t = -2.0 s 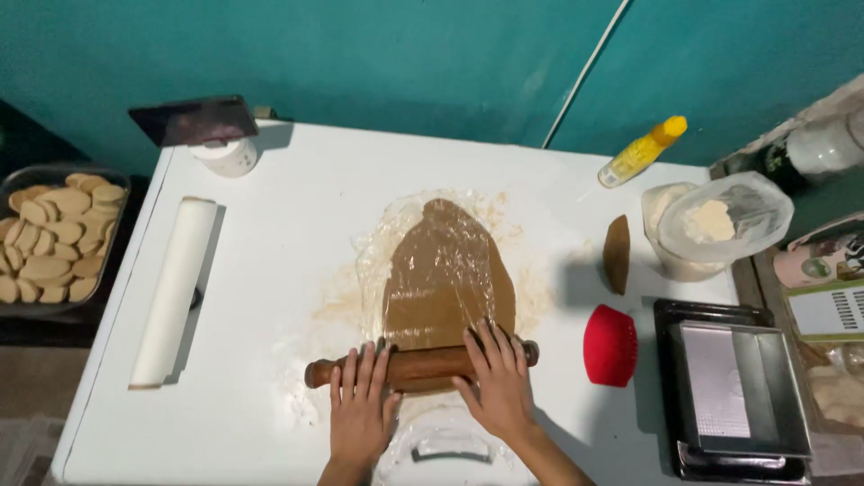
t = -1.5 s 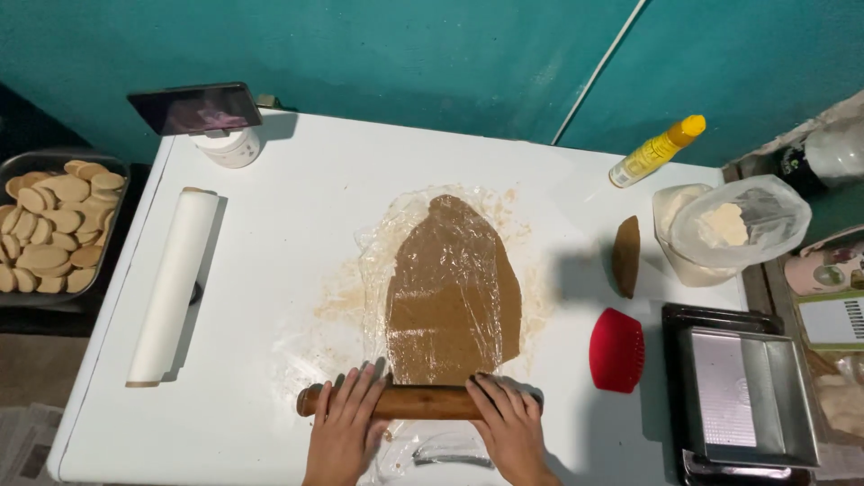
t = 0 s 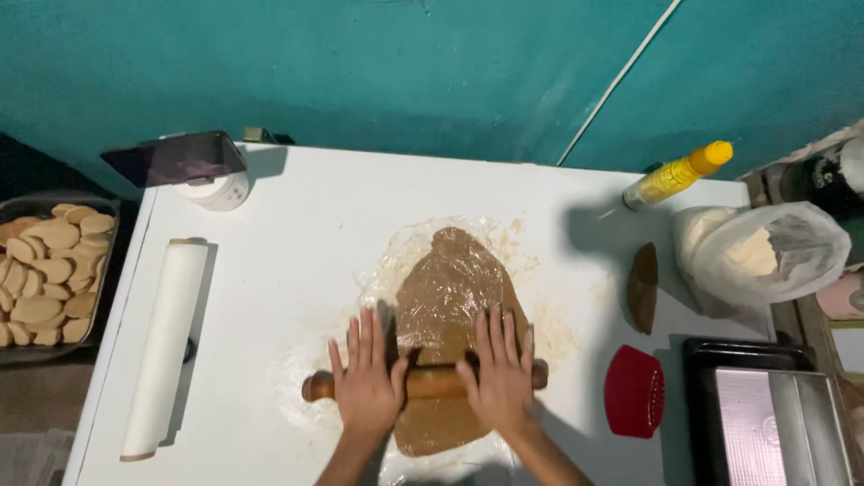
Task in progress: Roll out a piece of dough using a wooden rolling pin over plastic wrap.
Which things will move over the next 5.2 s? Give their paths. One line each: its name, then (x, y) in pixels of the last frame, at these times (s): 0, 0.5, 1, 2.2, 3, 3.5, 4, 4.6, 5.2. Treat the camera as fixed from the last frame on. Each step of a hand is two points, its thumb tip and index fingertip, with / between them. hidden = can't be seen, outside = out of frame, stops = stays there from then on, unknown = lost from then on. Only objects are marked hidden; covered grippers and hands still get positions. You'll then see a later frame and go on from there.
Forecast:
wooden rolling pin: (425, 382) (424, 467) (419, 360) (393, 318) (447, 275) (452, 300) (450, 321) (466, 404) (476, 454)
left hand: (404, 357)/(373, 314) (376, 459)/(375, 438) (413, 398)/(372, 361) (395, 364)/(359, 326) (414, 248)/(393, 233) (404, 311)/(392, 278) (382, 259)/(364, 233) (400, 431)/(381, 393) (413, 430)/(388, 382)
right hand: (461, 358)/(486, 314) (483, 473)/(484, 442) (459, 345)/(455, 299) (434, 313)/(443, 262) (489, 262)/(510, 222) (509, 313)/(513, 282) (493, 269)/(510, 236) (506, 434)/(507, 391) (503, 433)/(522, 386)

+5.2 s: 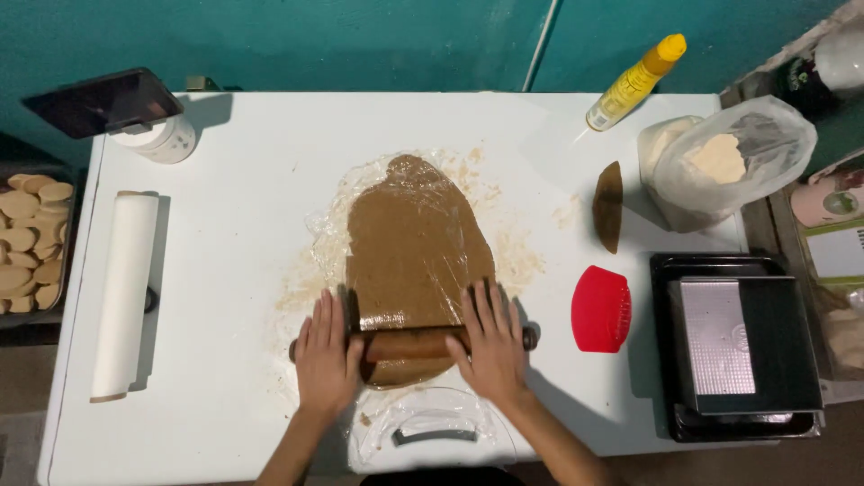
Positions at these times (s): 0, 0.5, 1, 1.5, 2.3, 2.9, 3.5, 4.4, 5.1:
wooden rolling pin: (413, 344) (402, 385) (267, 323) (245, 333) (245, 333) (245, 333) (245, 333) (245, 333) (371, 301)
clear plastic wrap sheet: (402, 290) (402, 290) (407, 285) (401, 288) (383, 167) (433, 190) (463, 235) (457, 260) (446, 273)
left hand: (362, 335)/(334, 292) (357, 403)/(348, 352) (273, 376)/(231, 372) (339, 399)/(311, 389) (243, 178)/(256, 186) (341, 292)/(345, 291) (416, 363)/(415, 369) (411, 401)/(396, 388) (343, 361)/(310, 334)
right hand: (449, 334)/(466, 289) (453, 408)/(447, 373) (464, 352)/(488, 342) (460, 350)/(458, 358) (441, 111)/(431, 85) (549, 156)/(537, 126) (560, 311)/(548, 289) (544, 366)/(546, 353) (494, 348)/(498, 299)

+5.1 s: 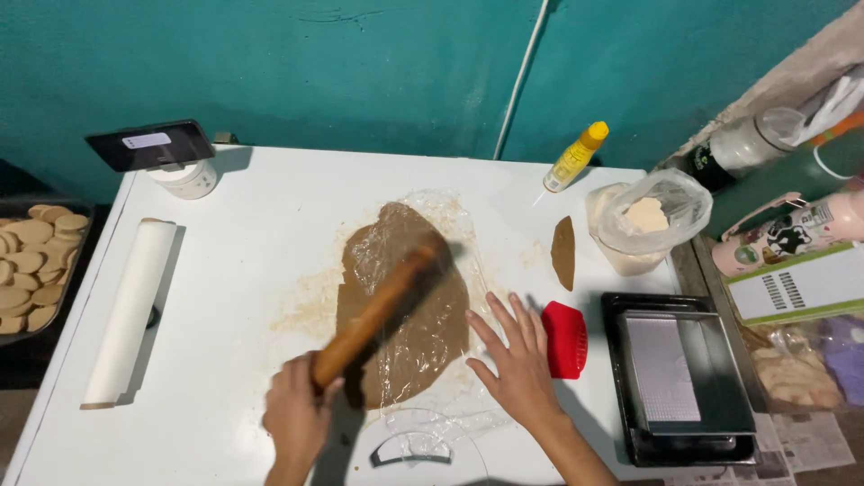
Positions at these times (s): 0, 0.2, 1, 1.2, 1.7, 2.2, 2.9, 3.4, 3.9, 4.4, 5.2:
wooden rolling pin: (365, 328) (436, 364) (417, 360) (422, 392) (415, 334) (411, 280) (408, 276) (411, 254) (409, 266) (412, 238) (414, 297)
left hand: (338, 379)/(311, 353) (390, 388)/(384, 356) (381, 370)/(356, 330) (384, 428)/(367, 387) (373, 345)/(370, 314) (372, 226)/(356, 198) (389, 260)/(361, 225) (389, 228)/(367, 196) (395, 265)/(379, 225) (385, 193)/(373, 163) (392, 280)/(382, 245)
right hand: (472, 356)/(474, 310) (481, 365)/(479, 331) (449, 355)/(464, 310) (464, 404)/(470, 362) (461, 347)/(462, 315) (452, 231)/(468, 207) (452, 261)/(465, 233) (443, 239)/(458, 210) (443, 260)/(458, 229) (452, 209)/(472, 185) (451, 300)/(466, 265)

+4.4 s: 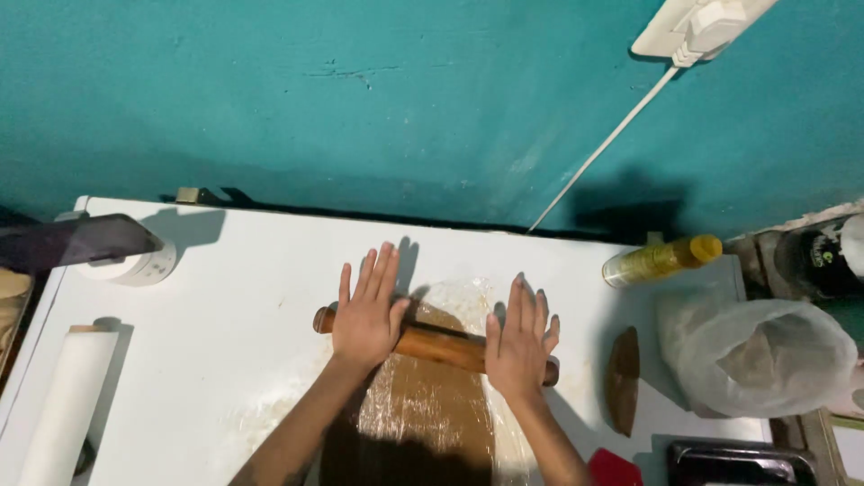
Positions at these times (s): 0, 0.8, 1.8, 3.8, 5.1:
wooden rolling pin: (436, 346) (434, 410) outside (208, 440) (208, 440)
clear plastic wrap sheet: (443, 385) (443, 385) (443, 385) (443, 385) (442, 422)
left hand: (406, 295)/(392, 250) (406, 425)/(396, 376) outside unknown
right hand: (493, 316)/(522, 282) (481, 458)/(506, 412) outside (580, 484)/(561, 469) outside

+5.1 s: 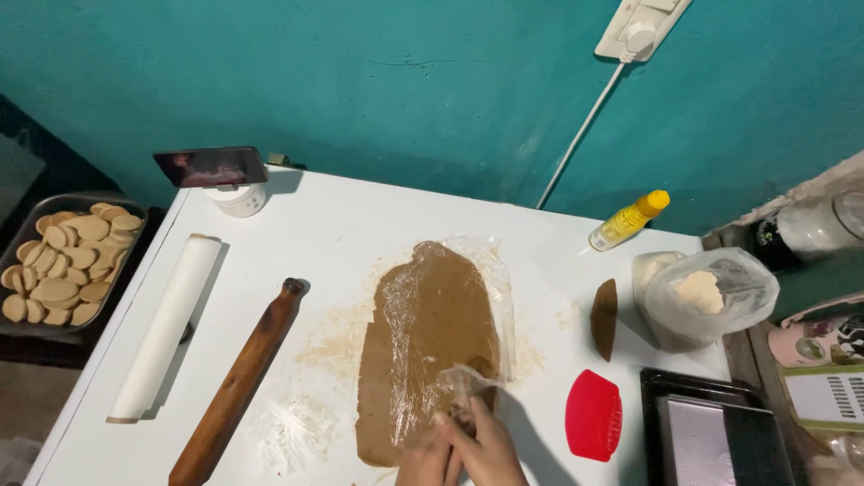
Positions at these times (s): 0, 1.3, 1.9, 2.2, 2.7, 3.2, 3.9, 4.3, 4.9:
clear plastic wrap sheet: (450, 344) (484, 249) (413, 285) (413, 297) (423, 305) (427, 296) stops
left hand: (459, 442)/(461, 416) (338, 249)/(334, 226) (328, 332)/(300, 314) (349, 352)/(314, 333) (352, 362)/(323, 345) (397, 338)/(378, 297) (420, 304)/(415, 273) (424, 281)/(422, 250) (371, 356)/(352, 320)
right hand: (442, 421)/(455, 409) (633, 217)/(616, 194) (546, 268)/(534, 266) (539, 270)/(528, 272) (523, 320)/(558, 295) (479, 323)/(494, 284) (428, 307)/(433, 276) (427, 283)/(435, 255) (468, 366)/(488, 334)

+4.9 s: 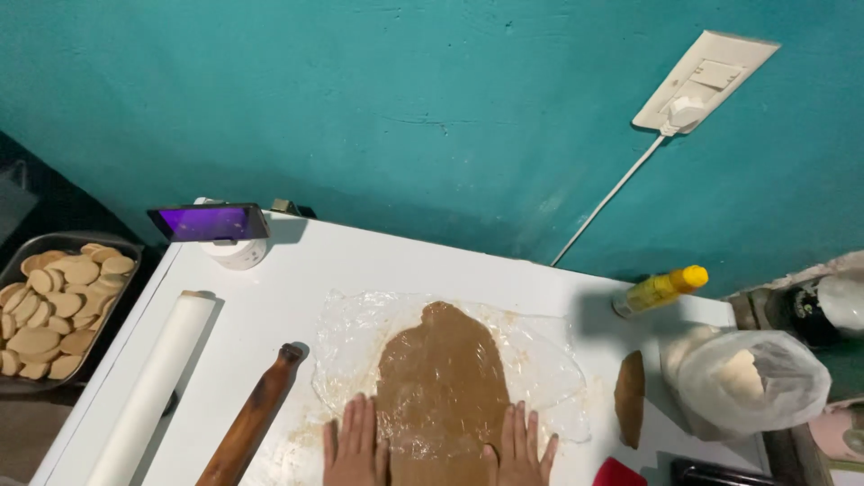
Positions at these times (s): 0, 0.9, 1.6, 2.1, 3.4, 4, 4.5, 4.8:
wooden rolling pin: (250, 421) (437, 427) (442, 372) (435, 416) (447, 364) (436, 430) (392, 391) (374, 377)
left hand: (383, 432)/(363, 392) (405, 442)/(406, 399) (405, 319)/(390, 283) (398, 429)/(380, 381) (430, 363)/(420, 321) (412, 469)/(386, 428) (388, 413)/(351, 382) (354, 393)/(315, 366)
right hand: (490, 441)/(514, 407) (503, 447)/(518, 411) (506, 354)/(524, 323) (483, 464)/(509, 416) (482, 388)/(507, 349) (484, 418)/(482, 380) (390, 351)/(389, 300) (357, 320)/(358, 278)

